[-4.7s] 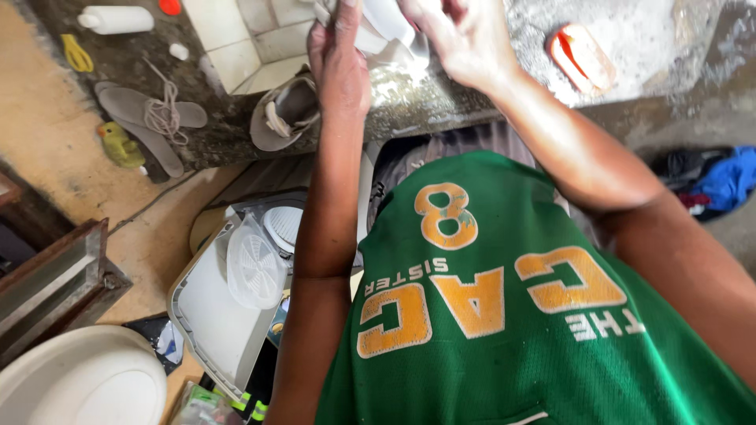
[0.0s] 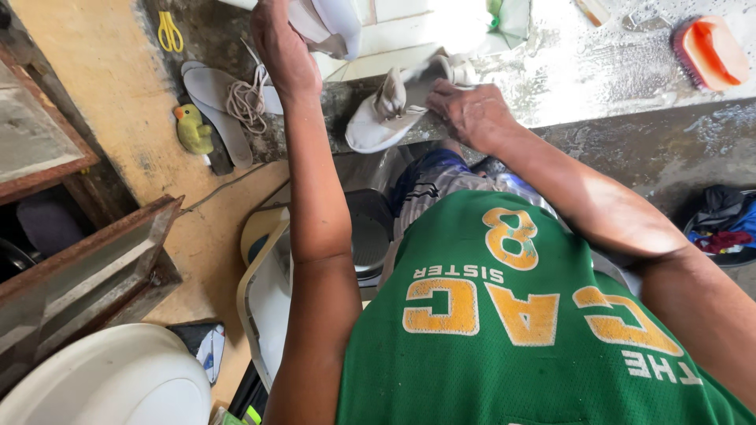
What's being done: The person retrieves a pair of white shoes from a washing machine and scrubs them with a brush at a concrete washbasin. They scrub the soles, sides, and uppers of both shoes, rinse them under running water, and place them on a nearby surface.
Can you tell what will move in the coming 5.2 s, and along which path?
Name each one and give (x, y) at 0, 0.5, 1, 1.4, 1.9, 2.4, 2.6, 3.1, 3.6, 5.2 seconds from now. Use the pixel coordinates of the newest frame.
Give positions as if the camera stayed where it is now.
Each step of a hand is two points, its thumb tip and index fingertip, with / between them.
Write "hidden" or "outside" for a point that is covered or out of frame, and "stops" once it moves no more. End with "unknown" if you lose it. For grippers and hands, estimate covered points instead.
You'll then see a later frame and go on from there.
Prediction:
white canvas shoe: (321, 24) (393, 64) (511, 132) (588, 162) (709, 189) (741, 204) (721, 189) (451, 77) (368, 91) (360, 90)
white canvas shoe: (396, 106) (560, 161) (609, 229) (662, 238) outside outside outside outside (589, 100) (518, 18)
left hand: outside (390, 35)/(398, 41) (560, 148)/(547, 121) (657, 172)/(635, 170) outside outside outside (569, 135)/(555, 121) (442, 139)/(416, 124) (512, 23)/(507, 28)
right hand: (440, 114)/(427, 100) (584, 193)/(572, 191) (623, 241)/(619, 255) (675, 254)/(665, 255) outside outside outside outside (602, 153)/(605, 156) unknown

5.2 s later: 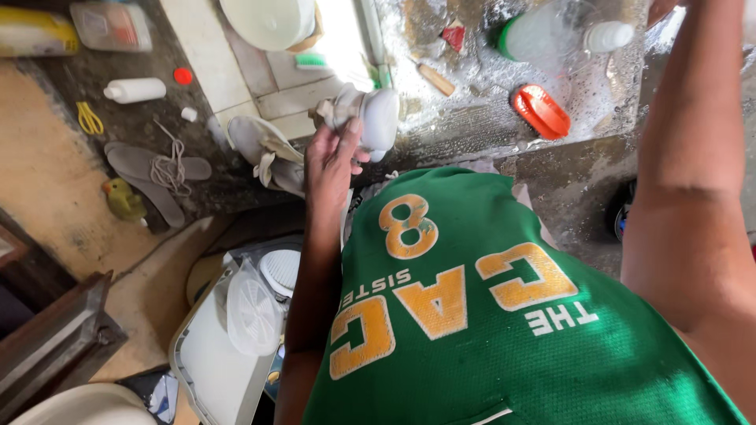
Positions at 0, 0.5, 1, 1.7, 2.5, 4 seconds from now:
white canvas shoe: (364, 118) (396, 136) (421, 131) (435, 135) (379, 122) (382, 104)
red and beige scrubbing piece: hidden (494, 138) (461, 144) (458, 138) (453, 130) (420, 99)
left hand: (356, 125)/(360, 123) (399, 130)/(397, 125) (432, 109)/(421, 108) (455, 108)/(448, 104) (358, 114)/(367, 105) (380, 107)/(382, 92)

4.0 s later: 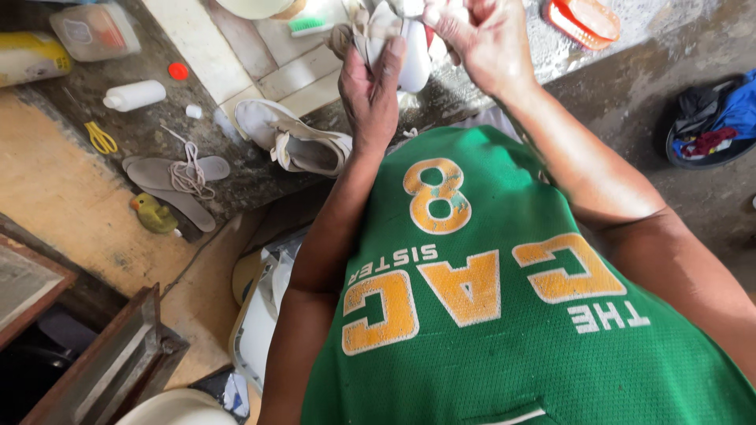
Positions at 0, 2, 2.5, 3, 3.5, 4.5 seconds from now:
white canvas shoe: (392, 42) (385, 38) (393, 43) (391, 14) (397, 33) (403, 20)
red and beige scrubbing piece: (432, 33) hidden (419, 50) (417, 50) (426, 11) hidden
left hand: (390, 45)/(389, 29) (377, 5)/(379, 12) (389, 2)/(390, 15) outside/(378, 5) (387, 18)/(388, 9) (396, 4)/(392, 11)

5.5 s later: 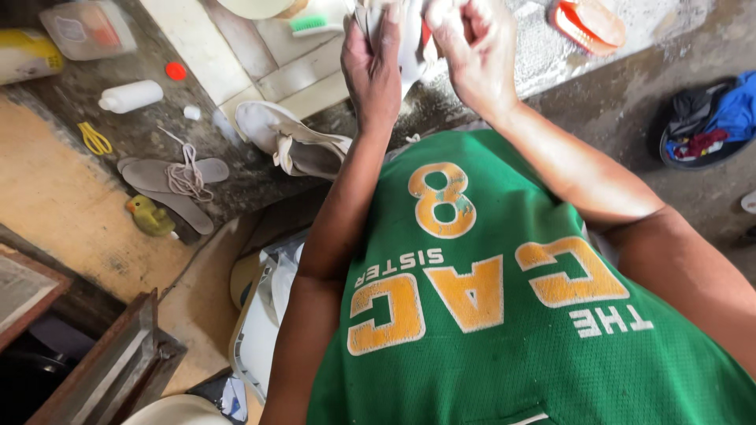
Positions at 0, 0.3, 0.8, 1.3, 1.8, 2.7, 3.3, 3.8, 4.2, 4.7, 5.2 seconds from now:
white canvas shoe: (402, 35) (403, 43) (399, 40) (397, 36) (387, 60) (381, 98) (381, 96) (384, 93) (388, 89) (378, 97) (379, 107)
red and beige scrubbing piece: (429, 35) (436, 29) (425, 38) (432, 86) (434, 64) (431, 97) (424, 126) (439, 94) (420, 132) (443, 117) (419, 150)
left hand: (393, 21)/(396, 17) (392, 29)/(395, 16) (382, 17)/(388, 12) (383, 26)/(383, 8) (386, 63)/(383, 51) (382, 109)/(379, 99) (383, 104)/(380, 93) (385, 103)/(382, 92) (390, 89)/(386, 83) (371, 120)/(367, 102) (382, 131)/(380, 121)
right hand: (443, 12)/(449, 31) (443, 9)/(444, 24) (427, 22)/(431, 31) (432, 60)/(432, 67) (437, 41)/(438, 46) (426, 87)/(431, 91) (425, 105)/(433, 108) (441, 73)/(442, 81) (421, 105)/(427, 110) (443, 102)/(448, 102) (417, 113)/(425, 118)

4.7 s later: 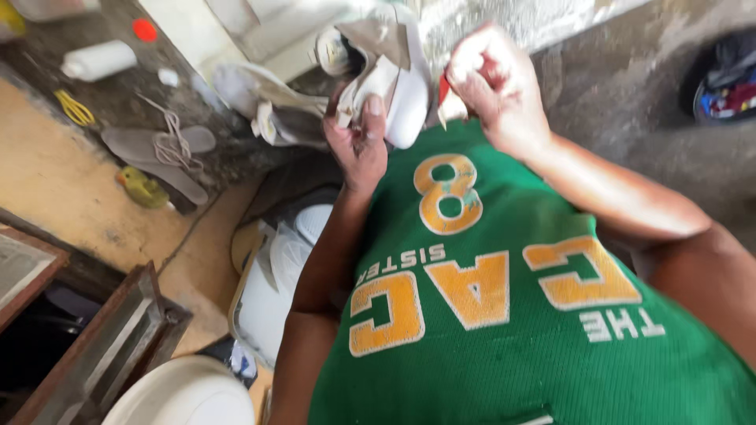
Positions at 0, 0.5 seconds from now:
red and beige scrubbing piece: (449, 99) (424, 135)
left hand: (373, 100)/(368, 79) (384, 112)/(383, 100)
right hand: (449, 82)/(455, 83) (421, 94)/(430, 99)

